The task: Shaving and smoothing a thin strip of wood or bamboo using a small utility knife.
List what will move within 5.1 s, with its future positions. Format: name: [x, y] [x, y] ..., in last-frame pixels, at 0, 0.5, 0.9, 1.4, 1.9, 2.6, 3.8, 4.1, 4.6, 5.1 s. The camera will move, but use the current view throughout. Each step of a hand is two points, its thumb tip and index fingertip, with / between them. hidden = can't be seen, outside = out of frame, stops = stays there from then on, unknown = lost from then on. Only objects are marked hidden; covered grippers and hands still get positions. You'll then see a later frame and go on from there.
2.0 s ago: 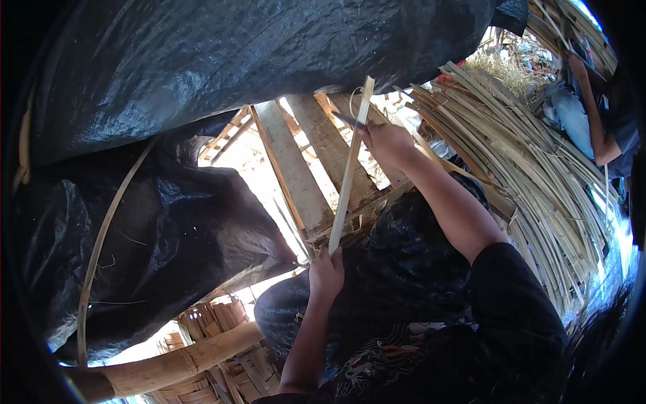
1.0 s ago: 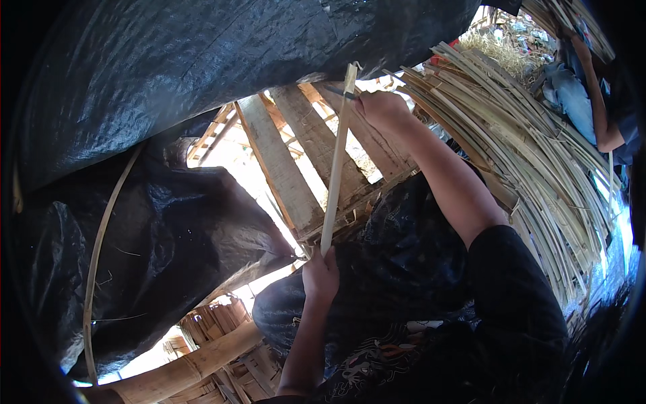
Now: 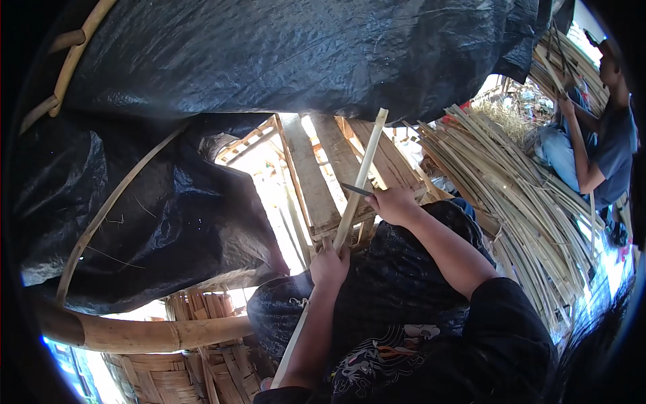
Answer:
long thin bamboo strip: [349, 213] [354, 209] [355, 211] [354, 212] [354, 209] [357, 207] [357, 206] [357, 207] [359, 206] [360, 203]
small utility knife: [365, 193] [370, 199] [371, 201] [367, 194] [373, 196] [366, 181] [386, 178] [385, 177] [377, 163] [377, 161]
left hand: [343, 245]/[329, 246] [348, 242]/[336, 246] [350, 240]/[336, 247] [351, 241]/[338, 248] [351, 239]/[343, 245] [352, 242]/[344, 247] [352, 240]/[342, 247] stops
right hand: [368, 199]/[380, 201] [373, 205]/[385, 206] [374, 207]/[386, 212] [368, 200]/[384, 207] [374, 202]/[388, 208] [369, 188]/[384, 192] [392, 185]/[403, 184] [391, 184]/[403, 183] [382, 169]/[394, 173] [385, 169]/[398, 172]

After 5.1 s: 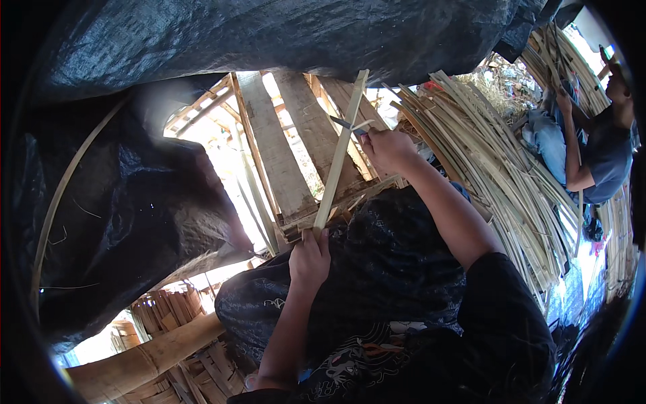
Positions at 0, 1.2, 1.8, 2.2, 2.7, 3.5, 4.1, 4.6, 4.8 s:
long thin bamboo strip: [333, 179] [330, 174] [332, 171] [333, 168] stops
small utility knife: [354, 129] [350, 117] [356, 116] [359, 113] [358, 102] [365, 99] [362, 107] [367, 86] [374, 82]
right hand: [364, 139]/[378, 143] [355, 125]/[367, 134] [362, 124]/[374, 130] [364, 119]/[375, 127] [361, 110]/[372, 119] [368, 107]/[378, 116] [368, 114]/[375, 120] [371, 95]/[377, 106] [377, 88]/[381, 97]

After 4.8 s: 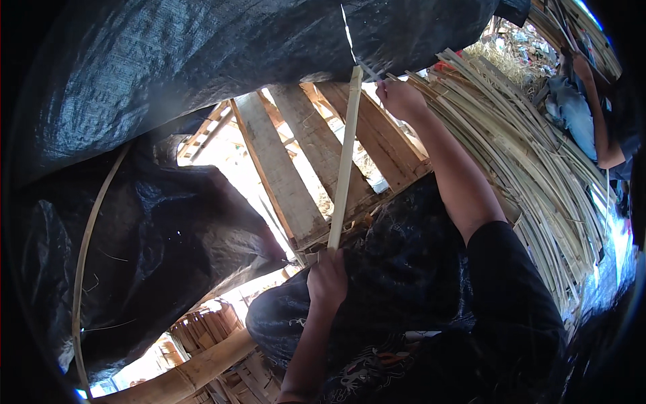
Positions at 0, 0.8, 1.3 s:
small utility knife: [374, 77] [375, 93] [376, 113]
right hand: [378, 83]/[386, 92] [380, 97]/[391, 98] [380, 122]/[390, 123]

